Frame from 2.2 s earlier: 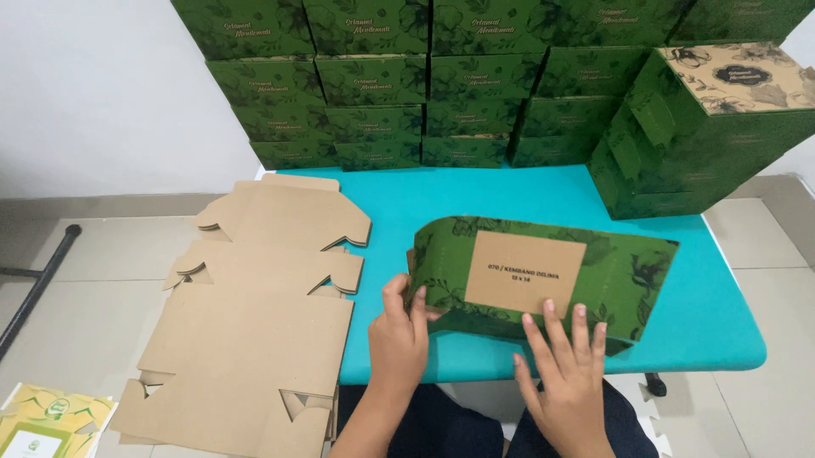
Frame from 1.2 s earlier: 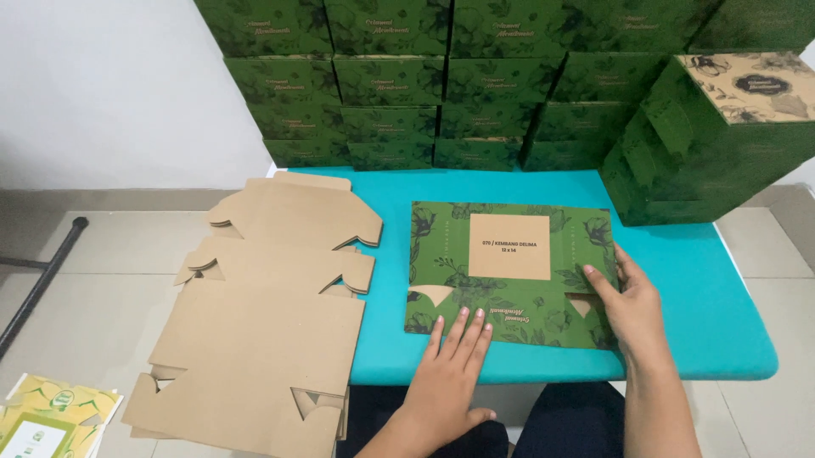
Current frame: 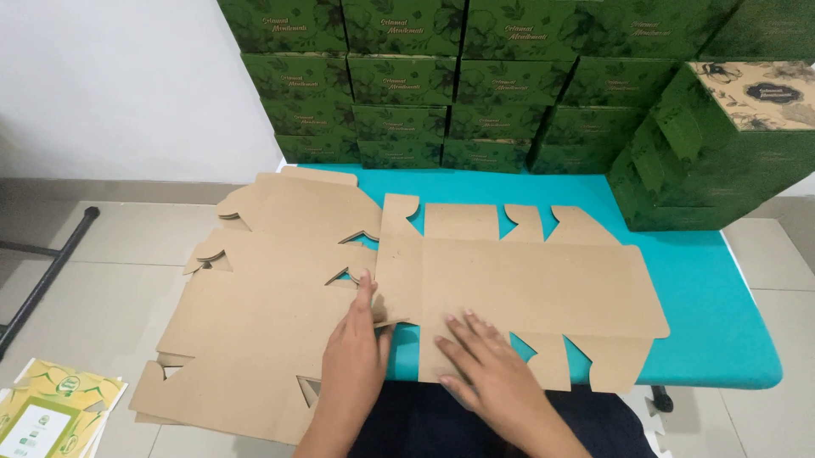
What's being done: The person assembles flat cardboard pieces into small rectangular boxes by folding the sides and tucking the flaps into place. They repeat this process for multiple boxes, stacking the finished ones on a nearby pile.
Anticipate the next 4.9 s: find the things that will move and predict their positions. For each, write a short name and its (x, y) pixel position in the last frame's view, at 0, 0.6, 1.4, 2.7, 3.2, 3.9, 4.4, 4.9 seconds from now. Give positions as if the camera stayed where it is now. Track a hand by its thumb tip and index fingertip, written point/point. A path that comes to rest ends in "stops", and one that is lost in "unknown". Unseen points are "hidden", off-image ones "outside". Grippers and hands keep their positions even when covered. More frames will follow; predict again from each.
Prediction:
left hand: (388, 330)/(365, 275) (409, 351)/(407, 321) (438, 363)/(426, 320) (437, 357)/(422, 322) (437, 355)/(422, 321) (464, 363)/(433, 321) (546, 397)/(538, 324) (538, 397)/(537, 322)
right hand: (439, 380)/(437, 339) (404, 388)/(414, 321) (477, 323)/(494, 300) (560, 348)/(593, 304) (538, 325)/(545, 321) (529, 343)/(541, 318) (591, 384)/(625, 331) (575, 327)/(585, 297)

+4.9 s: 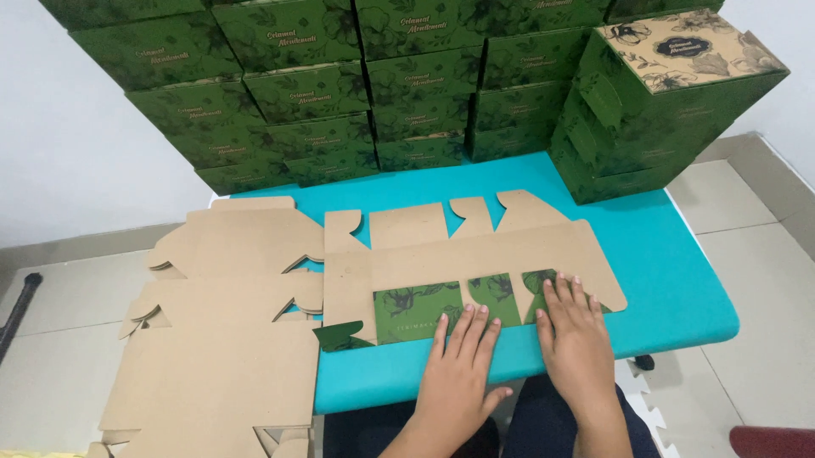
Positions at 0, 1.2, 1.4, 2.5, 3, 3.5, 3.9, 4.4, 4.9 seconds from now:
green and brown floral cardboard box: (469, 274) (460, 274) (459, 276) (464, 320) (465, 315) stops
left hand: (513, 394)/(498, 318) (514, 397)/(501, 322) (513, 391)/(498, 325) (480, 387)/(489, 370) (484, 391)/(489, 372) (487, 392)/(489, 373) (488, 400)/(489, 372) (488, 406)/(489, 372) (488, 407)/(488, 371)
right hand: (539, 314)/(545, 281) (544, 255)/(551, 223) (545, 266)/(555, 233) (546, 331)/(549, 293) (505, 277)/(511, 236) (487, 249)/(490, 268) (471, 326)/(483, 303) (427, 231)/(436, 211) (420, 220)/(433, 206)

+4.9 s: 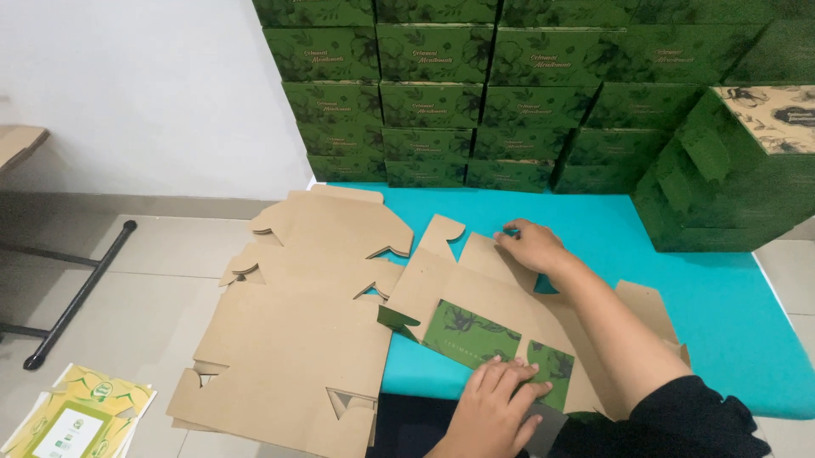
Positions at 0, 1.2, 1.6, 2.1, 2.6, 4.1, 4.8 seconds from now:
green and brown floral cardboard box: (528, 331) (529, 329) (530, 328) (531, 331) (539, 330) (517, 308) (508, 306)
left hand: (539, 423)/(546, 387) (537, 427)/(547, 387) (536, 425)/(546, 386) (537, 417)/(543, 387) (490, 348)/(483, 302) (476, 344)/(484, 319) (391, 376)/(396, 367)
right hand: (494, 235)/(506, 226) (445, 237)/(455, 216) (443, 226)/(440, 241) (548, 313)/(533, 258) outside/(697, 434) (501, 356)/(492, 335) (488, 360)/(481, 347)

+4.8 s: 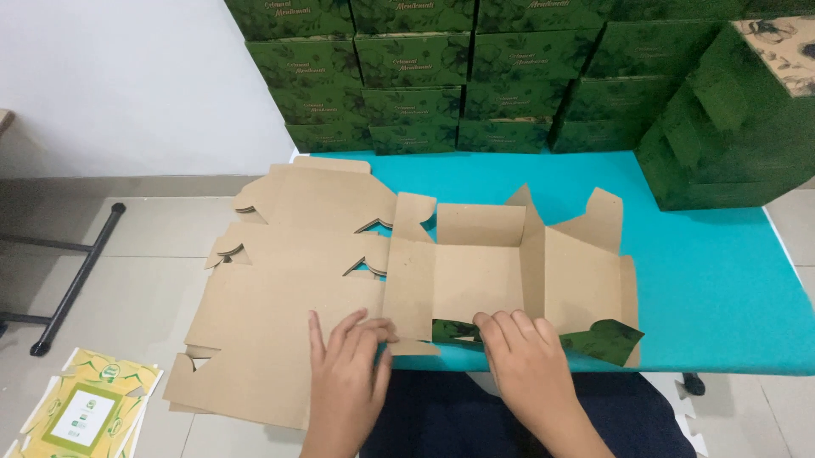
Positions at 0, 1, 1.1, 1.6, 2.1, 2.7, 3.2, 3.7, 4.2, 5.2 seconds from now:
green and brown floral cardboard box: (507, 277) (520, 273) (520, 273) (505, 300) (513, 283) (525, 264) stops
left hand: (387, 354)/(392, 345) (462, 328)/(461, 294) (466, 327)/(458, 290) (420, 341)/(364, 295) (502, 383)/(494, 336) (518, 311)/(525, 313) (521, 311)/(530, 309) (489, 308)/(488, 316) (490, 295)/(490, 296) (501, 307)/(505, 312)
right hand: (487, 333)/(479, 320) (486, 343)/(477, 318) (483, 350)/(474, 320) (564, 344)/(566, 353) (526, 406)/(547, 332) (547, 340)/(558, 327) (551, 329)/(548, 313) (555, 326)/(545, 314) (558, 325)/(544, 314) (655, 316)/(654, 287)

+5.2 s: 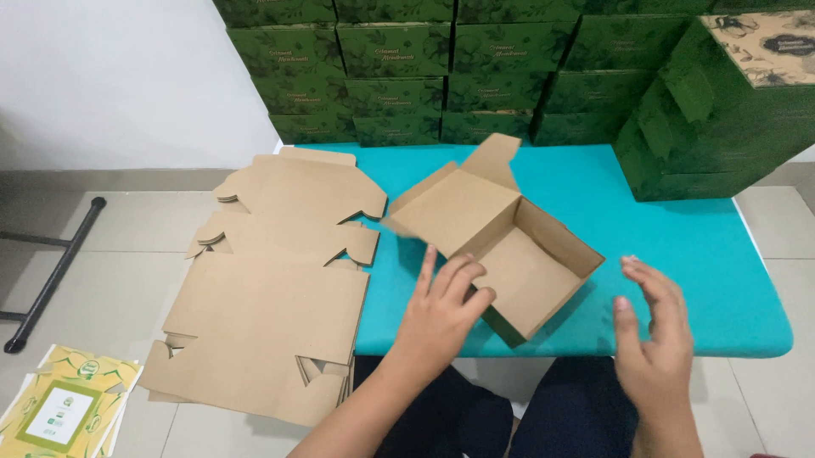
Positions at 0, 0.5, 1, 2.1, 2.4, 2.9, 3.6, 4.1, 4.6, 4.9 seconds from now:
green and brown floral cardboard box: (504, 248) (505, 264) (507, 250) (518, 272) (514, 284) (515, 284) (510, 293) (512, 298) (513, 296) (514, 291)
left hand: (480, 293)/(484, 298) (443, 283)/(429, 249) (443, 166)/(446, 175) (442, 258)/(444, 204) (434, 269)/(445, 216) (437, 269)/(444, 216) (430, 282)/(446, 223) (428, 290)/(448, 231) (447, 292)/(449, 242) (457, 298)/(450, 239)
right hand: (626, 299)/(625, 271) (605, 224)/(566, 232) (583, 161)/(571, 166) (593, 266)/(595, 239) (587, 277)/(601, 263) (590, 285)/(599, 262) (578, 291)/(584, 249) (584, 291)/(575, 253) (569, 310)/(560, 266) (562, 303)/(561, 258)

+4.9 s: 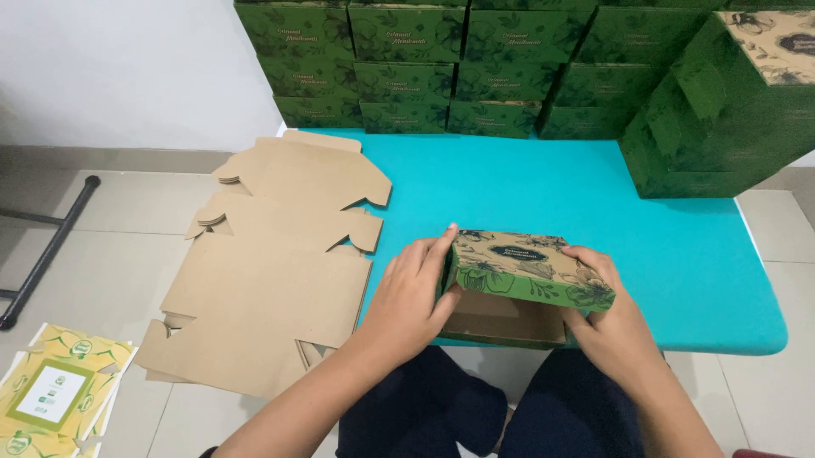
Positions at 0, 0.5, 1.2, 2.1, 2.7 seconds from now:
green and brown floral cardboard box: (517, 282) (502, 287) (500, 290) (597, 220) outside
left hand: (459, 287)/(455, 228) (436, 332)/(442, 254) (442, 341)/(458, 321) (596, 353)/(521, 270) outside
right hand: (563, 296)/(565, 251) (554, 325)/(551, 259) (568, 345)/(550, 321) (630, 325)/(680, 286) outside

